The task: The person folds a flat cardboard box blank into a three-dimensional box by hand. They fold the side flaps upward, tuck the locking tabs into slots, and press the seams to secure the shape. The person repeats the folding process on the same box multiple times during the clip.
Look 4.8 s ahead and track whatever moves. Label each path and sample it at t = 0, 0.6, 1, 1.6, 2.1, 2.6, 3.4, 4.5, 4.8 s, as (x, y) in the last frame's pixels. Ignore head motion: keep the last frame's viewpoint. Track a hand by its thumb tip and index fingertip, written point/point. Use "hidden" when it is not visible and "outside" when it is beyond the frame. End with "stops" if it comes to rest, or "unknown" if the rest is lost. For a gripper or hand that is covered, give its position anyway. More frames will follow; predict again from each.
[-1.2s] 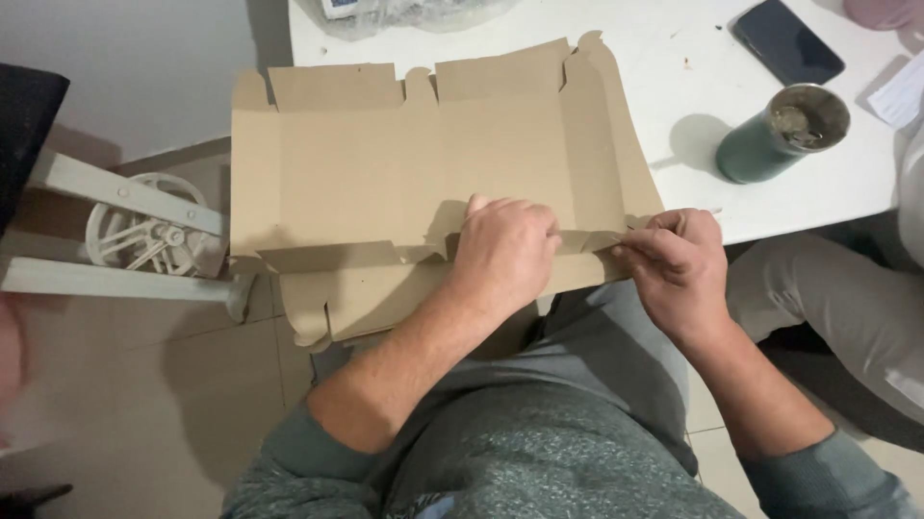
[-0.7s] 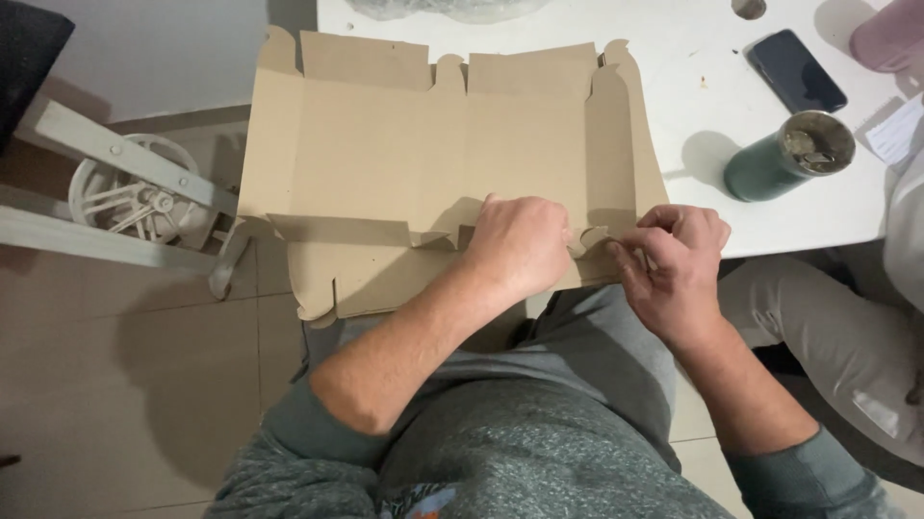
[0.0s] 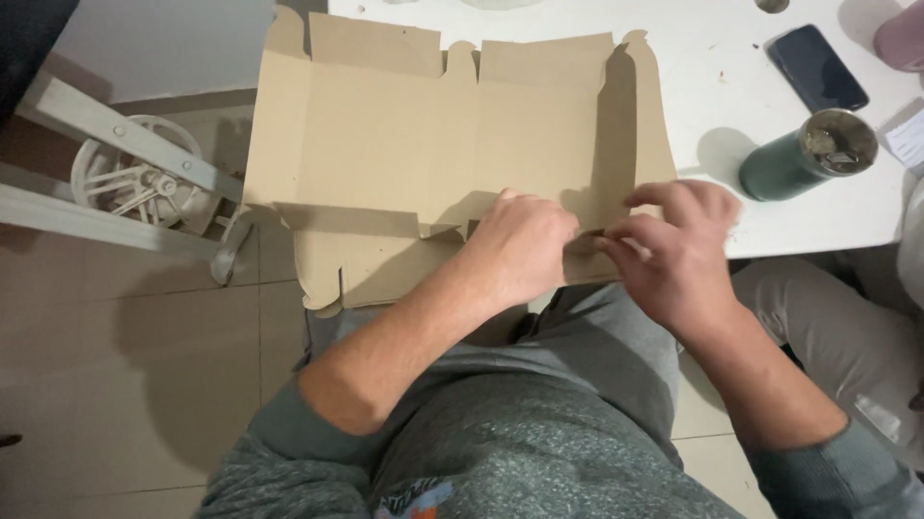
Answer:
brown cardboard box blank with creased flaps: (450, 133) (452, 141) (463, 185) (538, 210) (556, 230) (523, 147) (549, 165) (547, 131) (537, 138)
left hand: (550, 242)/(560, 246) (397, 233)/(411, 237) (549, 181)/(545, 153) (505, 91)/(503, 94) (467, 138)/(460, 143) (397, 159)/(396, 139) (498, 223)/(486, 220) (501, 230)/(495, 239) (461, 232)/(467, 243)
right hand: (606, 248)/(613, 234) (557, 220)/(556, 198) (568, 204)/(614, 156) (627, 121)/(623, 104) (591, 162)/(606, 139) (530, 206)/(545, 182) (528, 303)/(542, 254) (541, 245)/(531, 238) (539, 249)/(531, 243)

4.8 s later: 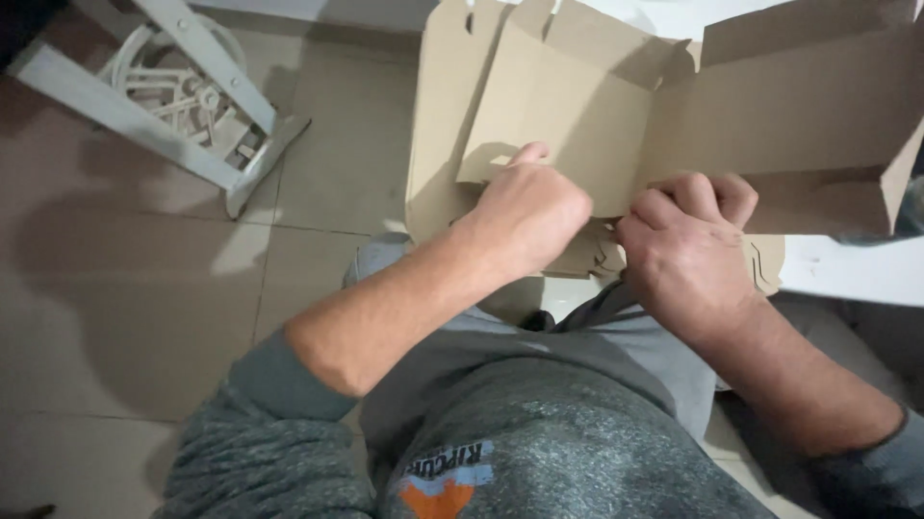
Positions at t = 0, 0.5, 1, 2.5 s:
brown cardboard box blank with creased flaps: (667, 133) (643, 109) (658, 106) (523, 140)
left hand: (554, 215)/(558, 228) (543, 228)/(540, 236) (523, 239)/(512, 246) (645, 153)/(648, 149)
right hand: (639, 246)/(633, 238) (658, 225)/(664, 224) (609, 244)/(621, 218) (667, 206)/(668, 209)

